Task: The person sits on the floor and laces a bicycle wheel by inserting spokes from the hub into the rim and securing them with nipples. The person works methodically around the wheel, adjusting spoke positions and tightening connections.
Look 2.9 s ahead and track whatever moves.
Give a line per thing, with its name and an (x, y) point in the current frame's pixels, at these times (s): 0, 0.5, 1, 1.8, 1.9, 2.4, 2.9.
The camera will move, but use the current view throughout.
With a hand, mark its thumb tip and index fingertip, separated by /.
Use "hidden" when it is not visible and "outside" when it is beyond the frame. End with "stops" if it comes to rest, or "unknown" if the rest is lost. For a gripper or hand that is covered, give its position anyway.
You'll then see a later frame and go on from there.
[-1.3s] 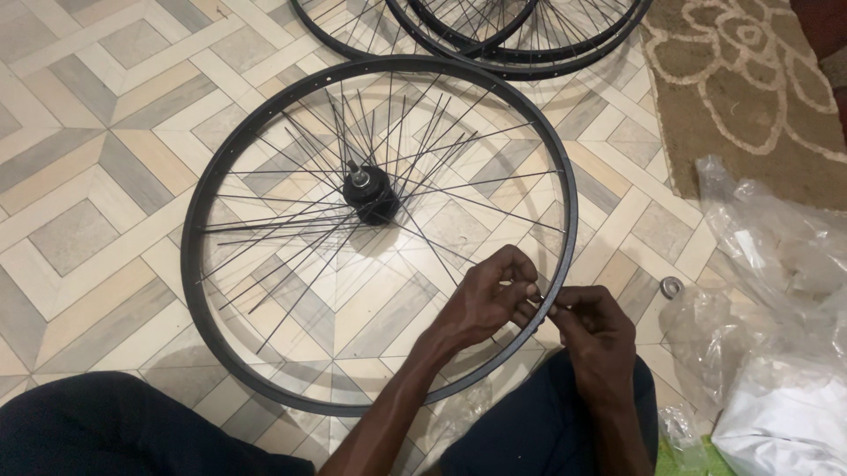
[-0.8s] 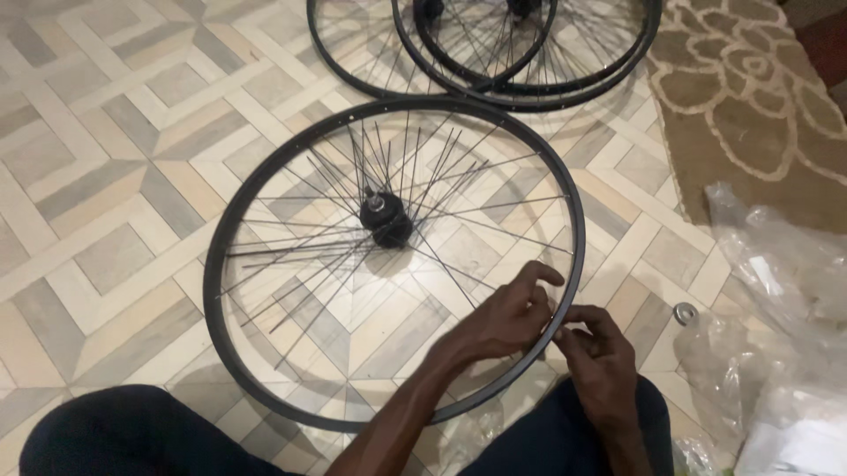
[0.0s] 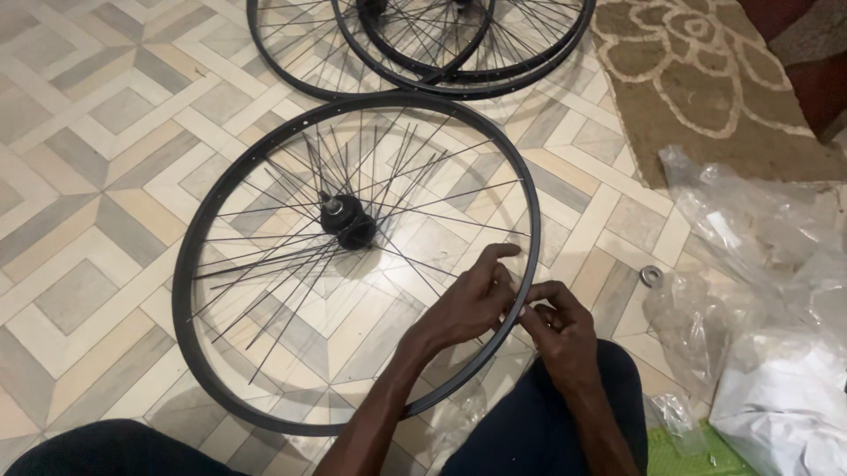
left hand: (514, 286)/(516, 252) (508, 284)/(515, 253) (512, 293)/(519, 253) (512, 285)/(516, 255) (519, 290)/(517, 260) (519, 303)/(508, 297) (498, 271)/(507, 258)
right hand: (520, 309)/(522, 299) (519, 306)/(521, 301) (519, 305)/(521, 300) (521, 300)/(523, 296) (523, 299)/(526, 293) (560, 289)/(551, 273) (552, 289)/(544, 281)

